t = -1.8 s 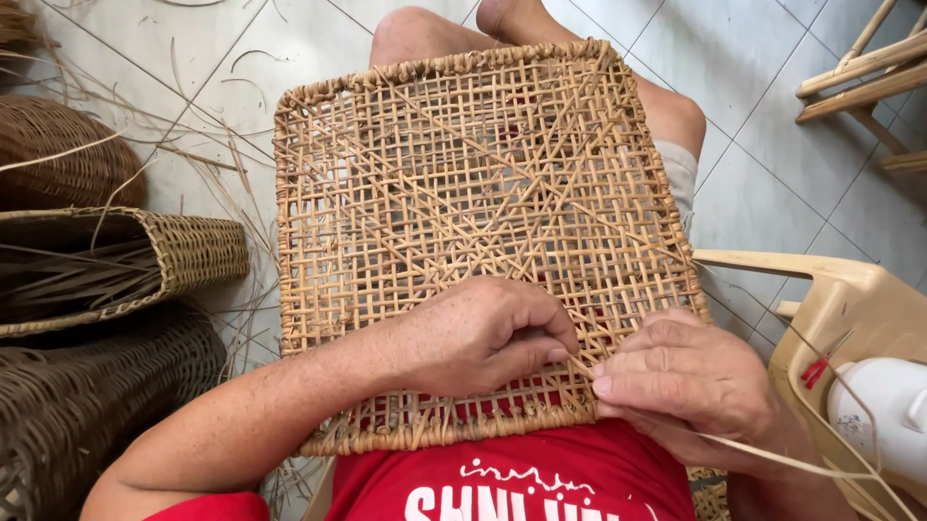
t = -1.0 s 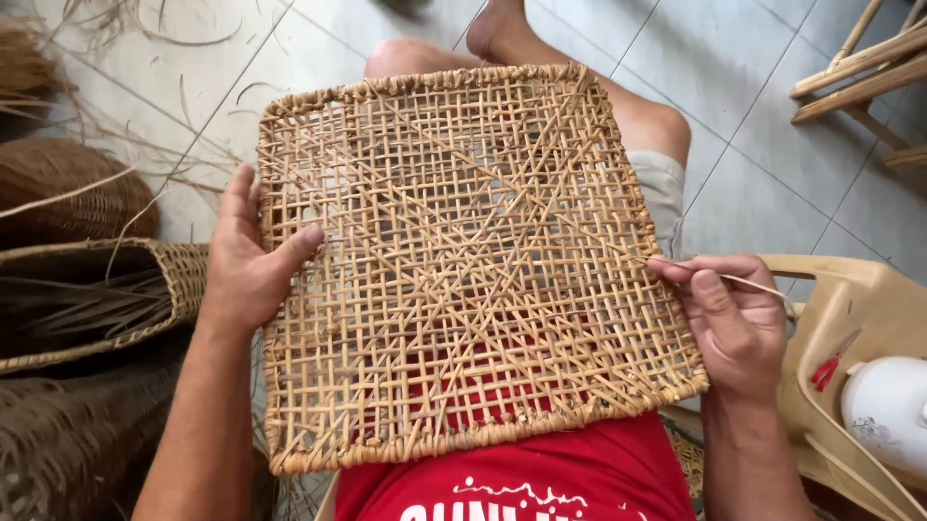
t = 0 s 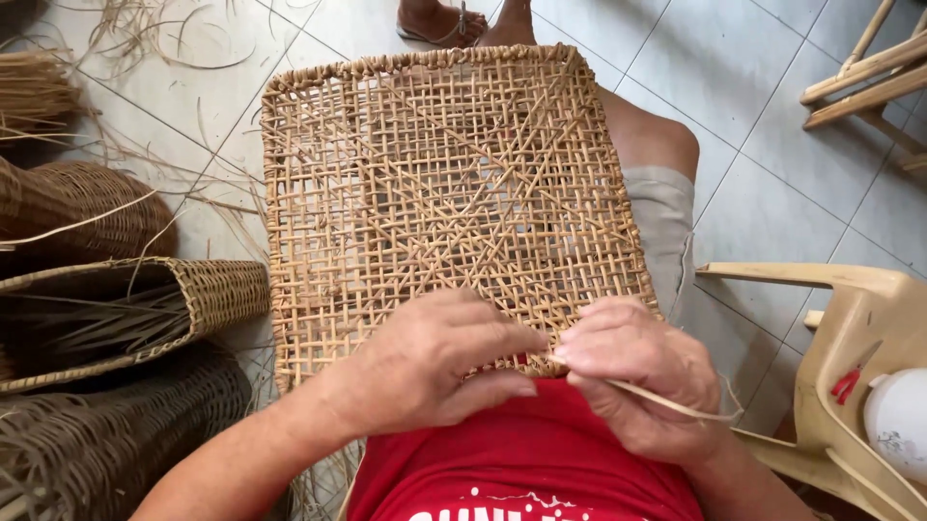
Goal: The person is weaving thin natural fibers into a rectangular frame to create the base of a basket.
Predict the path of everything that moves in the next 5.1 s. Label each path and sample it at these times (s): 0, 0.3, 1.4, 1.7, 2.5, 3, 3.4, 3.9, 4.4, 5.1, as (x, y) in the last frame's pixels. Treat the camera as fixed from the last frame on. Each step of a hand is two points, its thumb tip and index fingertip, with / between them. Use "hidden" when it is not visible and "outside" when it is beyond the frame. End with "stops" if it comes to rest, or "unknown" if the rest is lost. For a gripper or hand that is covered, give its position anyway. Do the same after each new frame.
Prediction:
rectangular woven rattan frame: (449, 220) (450, 220) (442, 219) (441, 219) (432, 223) (439, 221) (441, 218) (435, 219) (434, 235) (434, 235)
long thin rattan strand: (616, 384) (599, 382) (548, 376) (549, 376) (558, 285) (557, 196) (544, 182) (540, 171) (528, 205) (530, 181)
left hand: (536, 393)/(545, 345) (488, 303)/(496, 290) (523, 343)/(537, 339) (519, 333)/(538, 330) (515, 325)/(524, 260) (483, 263)/(478, 235) (485, 266)/(482, 239) (476, 254)/(478, 231) (500, 221)/(520, 203) (531, 205)/(524, 191)
right hand: (573, 377)/(571, 363) (538, 429)/(519, 374) (536, 367)/(521, 355) (540, 372)/(526, 357) (561, 294)/(557, 284) (567, 193)/(563, 190) (553, 181)/(556, 176) (544, 173)/(544, 169) (534, 213)/(534, 202) (524, 185)/(543, 193)

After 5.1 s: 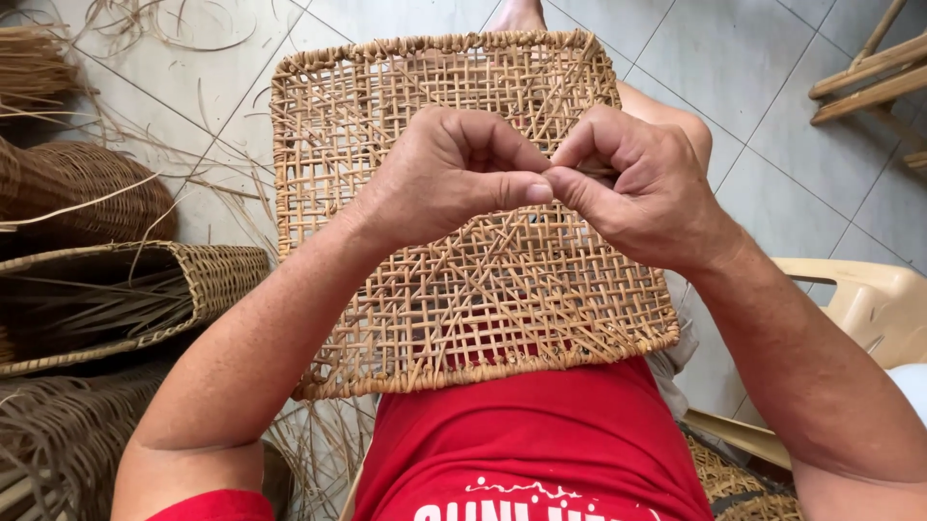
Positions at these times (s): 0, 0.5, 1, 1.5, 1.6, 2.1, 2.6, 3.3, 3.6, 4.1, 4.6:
rectangular woven rattan frame: (461, 234) (461, 234) (461, 234) (454, 214) (451, 214) (452, 213) (458, 212) (467, 222) stops
long thin rattan strand: (550, 169) (564, 163) (563, 166) (552, 173) (548, 176) (541, 175) (547, 171) (558, 157) (559, 170) (586, 159) (577, 164)
left hand: (552, 194)/(545, 180) (562, 194)/(564, 176) (521, 159)/(530, 155) (496, 254)/(490, 228) (496, 254)/(492, 226) (491, 256)/(490, 225) (498, 233)/(489, 210) (503, 178)/(518, 156) (533, 181)/(552, 164) (586, 185)/(588, 166) (580, 185)/(574, 177)
right hand: (543, 174)/(562, 182) (551, 168)/(583, 179) (584, 180)/(586, 166) (560, 165)/(576, 179) (560, 168)/(572, 186) (554, 157)/(566, 172) (558, 165)/(556, 169) (580, 160)/(582, 165) (563, 169)/(574, 174) (568, 153)/(599, 169) (558, 159)/(605, 178)

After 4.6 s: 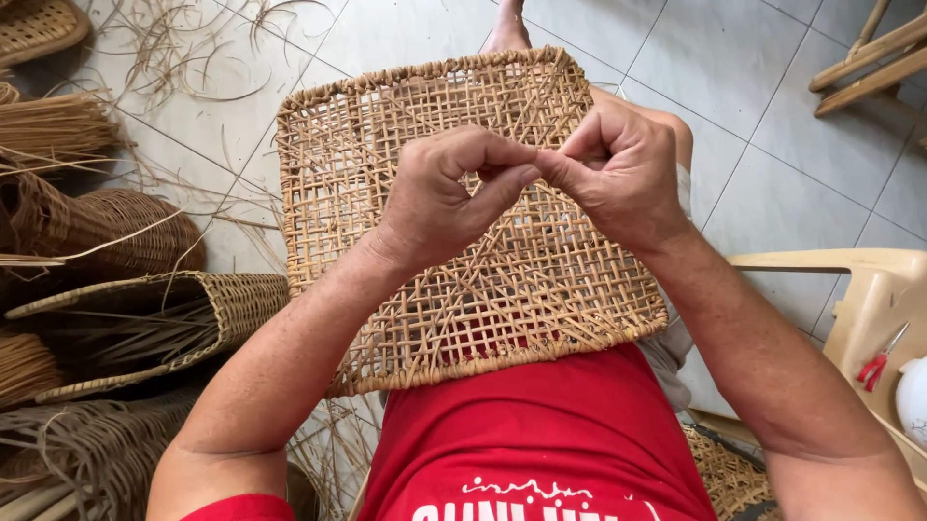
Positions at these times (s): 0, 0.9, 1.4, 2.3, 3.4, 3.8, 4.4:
rectangular woven rattan frame: (463, 229) (454, 221) (450, 221) (448, 218) stops
long thin rattan strand: (539, 156) (534, 170) (517, 190) (531, 171) (535, 170) (522, 178) (506, 152)
left hand: (540, 173)/(534, 167) (475, 270)/(479, 244) (476, 273)/(481, 244) (475, 270)/(479, 246) (469, 230)/(475, 203) (482, 191)/(501, 178) (501, 164)/(505, 151)
right hand: (523, 154)/(570, 169) (543, 171)/(544, 173) (540, 184)/(549, 195) (545, 167)/(544, 173) (549, 163)/(565, 177) (542, 181)/(551, 185) (502, 153)/(525, 166)

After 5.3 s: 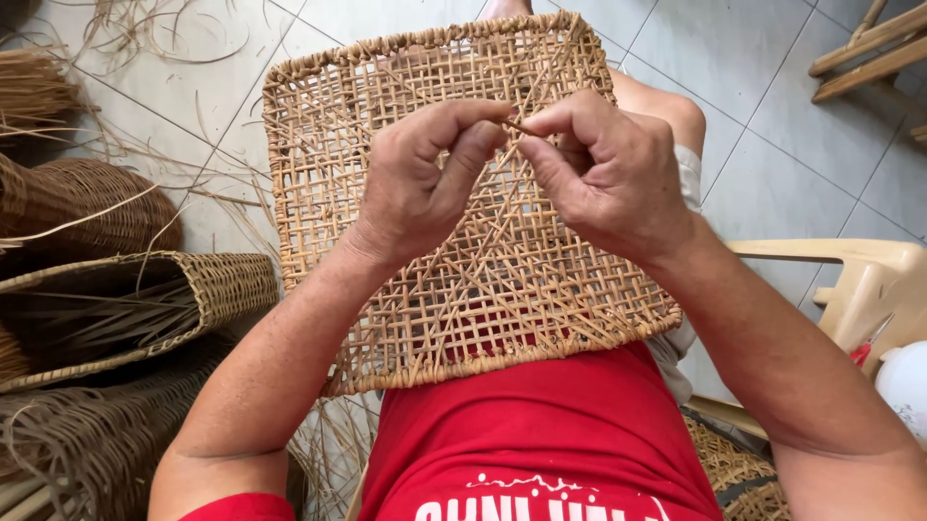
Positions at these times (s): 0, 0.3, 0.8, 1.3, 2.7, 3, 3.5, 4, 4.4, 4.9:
long thin rattan strand: (517, 127) (524, 138) (551, 159) (535, 181) (541, 163) (545, 161) (540, 157) (548, 150) (548, 142) (543, 155)
left hand: (495, 127)/(505, 116) (495, 130)/(506, 126) (509, 280)/(501, 247) (510, 286)/(502, 249) (512, 266)/(505, 241) (511, 265)/(505, 241) (506, 249)/(503, 225) (495, 170)/(507, 149) (527, 145)/(531, 148) (526, 154)/(526, 149)
right hand: (524, 144)/(532, 135) (537, 147)/(542, 139) (556, 156)/(560, 154) (553, 181)/(552, 177) (550, 156)/(554, 165) (551, 150)/(556, 157) (551, 148)/(555, 159) (565, 155)/(571, 159) (561, 151)/(570, 156) (550, 164)/(559, 169)

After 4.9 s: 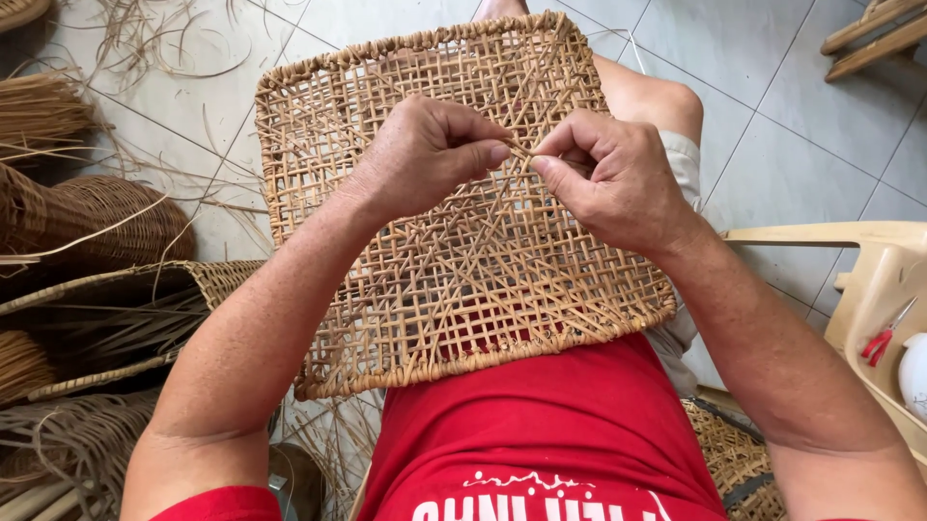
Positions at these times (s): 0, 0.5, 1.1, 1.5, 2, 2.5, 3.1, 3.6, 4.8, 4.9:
long thin rattan strand: (527, 153) (525, 154) (533, 141) (528, 160) (520, 173) (514, 154) (511, 146) (508, 145) (523, 154) (526, 154)
left hand: (511, 153)/(511, 149) (511, 165)/(515, 155) (492, 185)/(484, 133) (494, 284)/(490, 245) (494, 291)/(490, 250) (490, 295)/(491, 247) (501, 268)/(496, 226) (494, 219)/(487, 174) (491, 213)/(486, 173) (490, 213)/(489, 170)
right hand: (535, 162)/(544, 167) (545, 160)/(536, 164) (550, 146)/(545, 149) (540, 159)/(551, 174) (539, 178)/(544, 187) (551, 147)/(547, 158) (541, 147)/(551, 161) (548, 148)/(544, 161) (539, 146)/(546, 165) (541, 152)/(553, 168)

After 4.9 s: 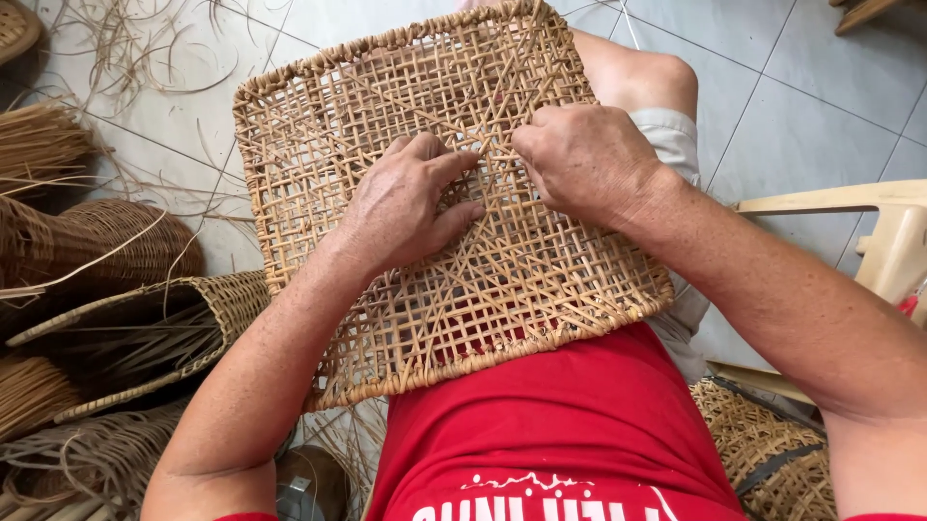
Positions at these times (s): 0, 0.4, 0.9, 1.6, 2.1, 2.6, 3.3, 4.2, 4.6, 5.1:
long thin rattan strand: (510, 146) (511, 155) (507, 153) (511, 156) (499, 146) (500, 156) (498, 158) (504, 163) (495, 161) (479, 154)
left hand: (477, 210)/(473, 166) (476, 208)/(483, 168) (475, 162)/(474, 167) (463, 162)/(462, 160) (473, 156)/(461, 156) (474, 167)/(462, 165) (439, 140)/(437, 142) (402, 107)/(406, 118) (391, 90)/(384, 106) (235, 22)/(238, 42)
right hand: (525, 143)/(539, 158) (520, 148)/(530, 158) (515, 148)/(533, 154) (518, 153)/(529, 156) (513, 153)/(525, 154) (509, 155)/(519, 155) (512, 157)/(520, 166) (521, 167)/(528, 170) (521, 171)/(529, 174) (523, 173)/(523, 177)

